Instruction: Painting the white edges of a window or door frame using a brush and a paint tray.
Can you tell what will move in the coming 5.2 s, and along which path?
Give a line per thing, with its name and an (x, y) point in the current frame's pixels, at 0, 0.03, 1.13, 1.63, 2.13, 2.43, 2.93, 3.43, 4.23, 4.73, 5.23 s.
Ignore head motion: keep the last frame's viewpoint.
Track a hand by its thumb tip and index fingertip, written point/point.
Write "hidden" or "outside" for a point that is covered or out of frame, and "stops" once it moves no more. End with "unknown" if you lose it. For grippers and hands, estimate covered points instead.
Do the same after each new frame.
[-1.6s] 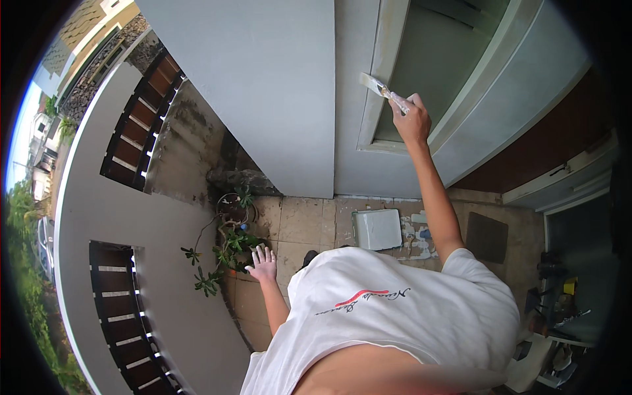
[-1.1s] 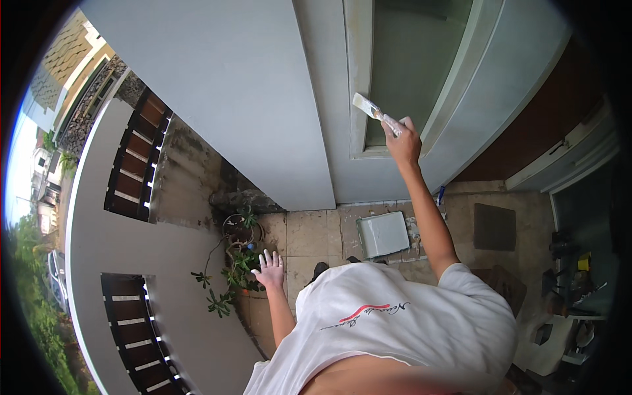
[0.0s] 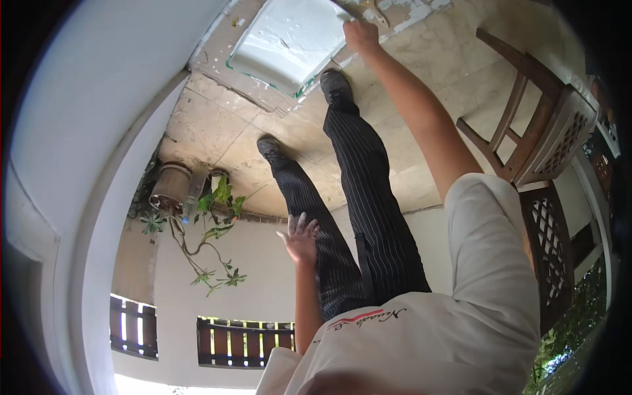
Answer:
paint-covered flat paintbrush: (347, 18) (343, 19) (309, 50) (307, 71) (337, 69) (344, 98) (324, 135) (75, 309) hidden hidden hidden
left hand: (277, 231)/(291, 216) (276, 233)/(290, 217) (282, 238)/(297, 221) (280, 238)/(294, 221) (258, 245)/(271, 220) (226, 274)/(232, 247) (225, 286)/(225, 262) (249, 275)/(248, 254) (269, 273)/(265, 254) (262, 275)/(258, 256) (267, 272)/(264, 252)
right hand: (348, 36)/(349, 37) (344, 33)/(345, 35) (311, 61)/(314, 62) (326, 70)/(333, 70) (362, 81)/(355, 76) (376, 117)/(365, 106) (365, 173)/(350, 142) (108, 333)/(83, 293) unknown

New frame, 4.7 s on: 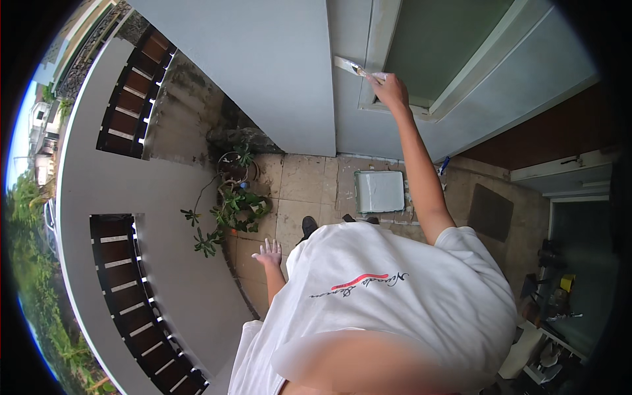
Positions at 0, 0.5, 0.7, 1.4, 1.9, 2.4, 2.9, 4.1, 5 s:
paint-covered flat paintbrush: (357, 70) (390, 79) (372, 76) (375, 89) (370, 78) (360, 85) (370, 84) (364, 79) (356, 86)
left hand: (251, 255)/(261, 246) (253, 259)/(263, 251) (252, 251)/(262, 242) (255, 262)/(265, 253) (256, 266)/(266, 257) (255, 259)/(265, 250) (256, 272)/(266, 263) (255, 264)/(265, 255) (256, 269)/(265, 259)
right hand: (369, 78)/(375, 78) (398, 85)/(403, 85) (384, 82)/(389, 82) (385, 94)/(389, 92) (376, 87)/(382, 88) (369, 91)/(374, 90) (377, 94)/(383, 96) (376, 86)/(380, 83) (365, 91)/(368, 87)

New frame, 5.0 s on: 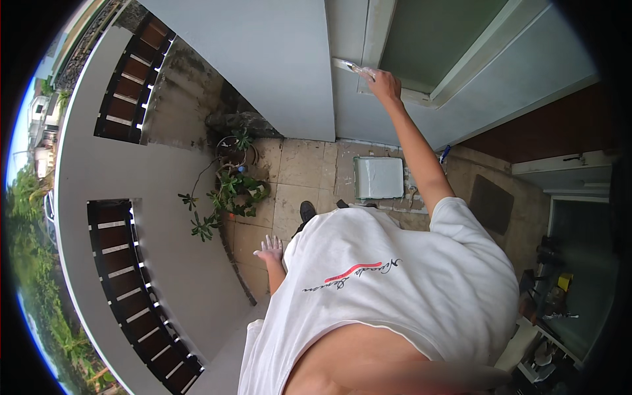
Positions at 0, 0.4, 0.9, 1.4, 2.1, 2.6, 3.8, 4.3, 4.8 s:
paint-covered flat paintbrush: (355, 69) (400, 95) (409, 190) (391, 205) (372, 191) (382, 197) (372, 114) (357, 79) (369, 85)
left hand: (252, 253)/(262, 243) (256, 264)/(266, 256) (263, 187)/(276, 186) (316, 216)/(326, 221) (316, 231)/(325, 237) (309, 229)/(320, 233) unknown
right hand: (364, 74)/(368, 70) (405, 106)/(409, 103) (415, 196)/(415, 203) (394, 208)/(393, 213) (374, 194)/(375, 195) (386, 199)/(389, 204) (378, 126)/(372, 130) (369, 90)/(371, 84) (381, 95)/(382, 88)

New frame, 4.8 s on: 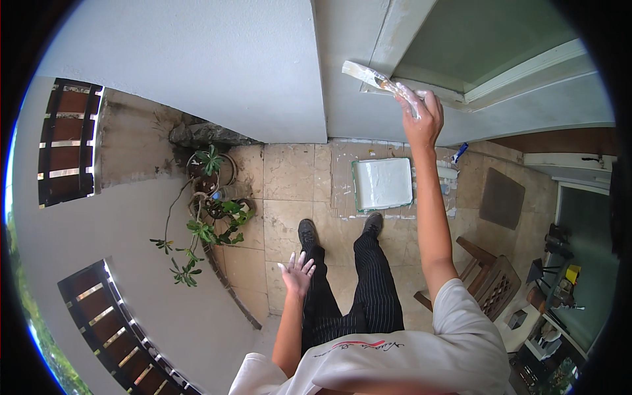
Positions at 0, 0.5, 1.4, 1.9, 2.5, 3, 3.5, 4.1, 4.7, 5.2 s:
paint-covered flat paintbrush: (383, 83) (406, 88) (397, 80) (415, 83) (412, 84) (398, 77) (359, 93) (367, 96) (394, 104) (389, 88)
right hand: (402, 98)/(404, 88) (420, 105)/(422, 95) (413, 103)/(417, 93) (425, 107)/(428, 95) (424, 108)/(427, 95) (414, 101)/(415, 90) (376, 109)/(374, 100) (385, 116)/(387, 107) (406, 124)/(409, 115) (402, 110)/(403, 99)

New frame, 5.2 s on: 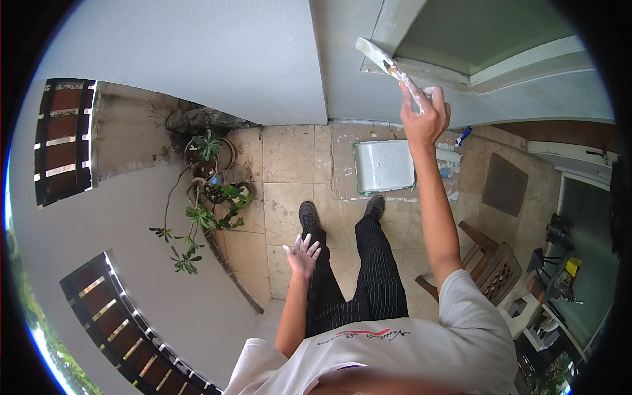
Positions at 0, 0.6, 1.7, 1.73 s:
paint-covered flat paintbrush: (391, 67) (368, 68) (373, 79) (376, 77)
right hand: (405, 90)/(406, 79) (384, 87)/(383, 76) (388, 102)/(390, 92) (388, 99)/(390, 89)

